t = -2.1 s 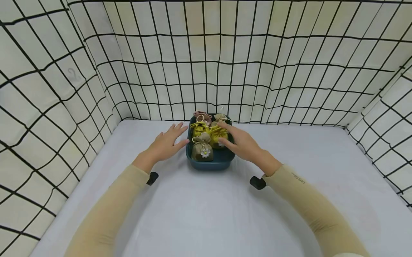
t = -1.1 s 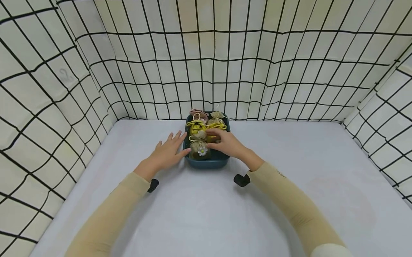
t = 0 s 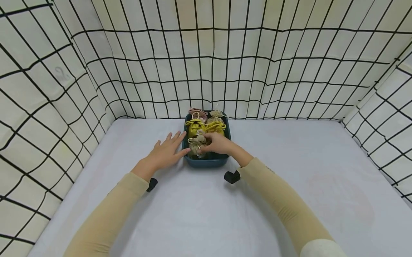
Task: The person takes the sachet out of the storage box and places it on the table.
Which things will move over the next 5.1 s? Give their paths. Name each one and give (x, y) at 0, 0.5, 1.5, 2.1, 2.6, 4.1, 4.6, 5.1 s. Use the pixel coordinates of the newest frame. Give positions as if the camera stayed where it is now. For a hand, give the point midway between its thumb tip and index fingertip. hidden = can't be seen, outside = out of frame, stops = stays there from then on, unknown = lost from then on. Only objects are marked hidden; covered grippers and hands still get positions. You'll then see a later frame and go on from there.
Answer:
tan drawstring sachet with white flower: (197, 146) (196, 146) (208, 136) (217, 130) (234, 120) (258, 130) (258, 136) (258, 135)
right hand: (191, 143) (192, 147) (203, 132) (212, 124) (231, 114) (254, 125) (254, 130) (254, 131)

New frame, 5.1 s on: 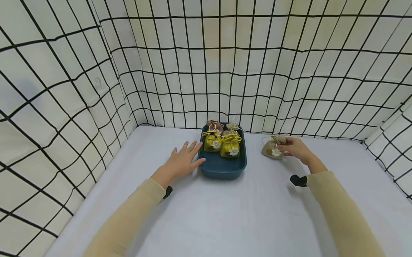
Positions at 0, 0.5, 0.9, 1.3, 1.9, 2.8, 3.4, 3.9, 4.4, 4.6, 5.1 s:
right hand: (269, 144) (273, 138) (278, 135) (279, 129) (267, 124) (237, 133) (226, 136) (222, 140) (220, 144) (220, 144) (217, 145)

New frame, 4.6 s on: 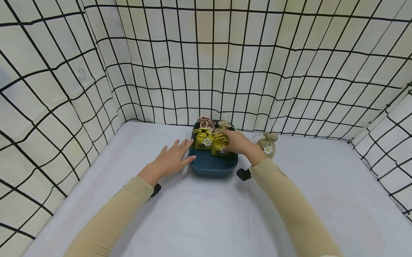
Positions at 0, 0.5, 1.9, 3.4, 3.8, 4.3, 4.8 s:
yellow drawstring sachet with white flower: (220, 144) (217, 146) (220, 140) (242, 131) (252, 131) (267, 130) (283, 130)
right hand: (212, 142) (209, 143) (213, 136) (236, 125) (246, 127) (261, 125) (277, 126)

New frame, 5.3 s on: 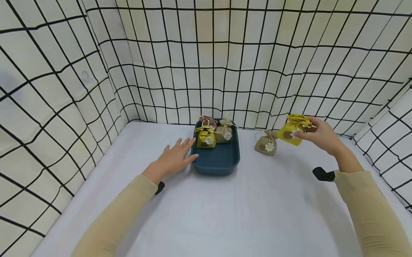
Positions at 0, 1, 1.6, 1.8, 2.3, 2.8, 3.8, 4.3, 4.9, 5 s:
yellow drawstring sachet with white flower: (294, 130) (295, 142) (293, 145) stops
right hand: (287, 126) (289, 139) (286, 141) (286, 142) (285, 143) (288, 139) (300, 128) (294, 120) (268, 119) (262, 119)

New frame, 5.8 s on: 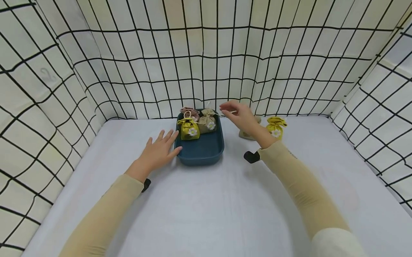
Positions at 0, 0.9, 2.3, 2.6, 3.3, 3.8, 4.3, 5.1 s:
yellow sachet with white flower and white loop: (189, 129) (189, 129) (189, 130) (189, 130) (189, 131) (191, 128) (197, 120) (230, 114)
right hand: (213, 109) (188, 122) (183, 125) (182, 127) (182, 128) (184, 124) (191, 117) (225, 111)

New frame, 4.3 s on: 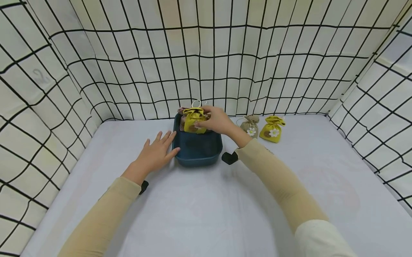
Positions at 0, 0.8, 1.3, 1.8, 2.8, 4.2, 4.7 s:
yellow sachet with white flower and white loop: (195, 121) (228, 114) (265, 110) (286, 113) (299, 123) (297, 134) (296, 133)
right hand: (188, 117) (223, 110) (259, 107) (280, 108) (293, 120) (290, 131) (291, 131)

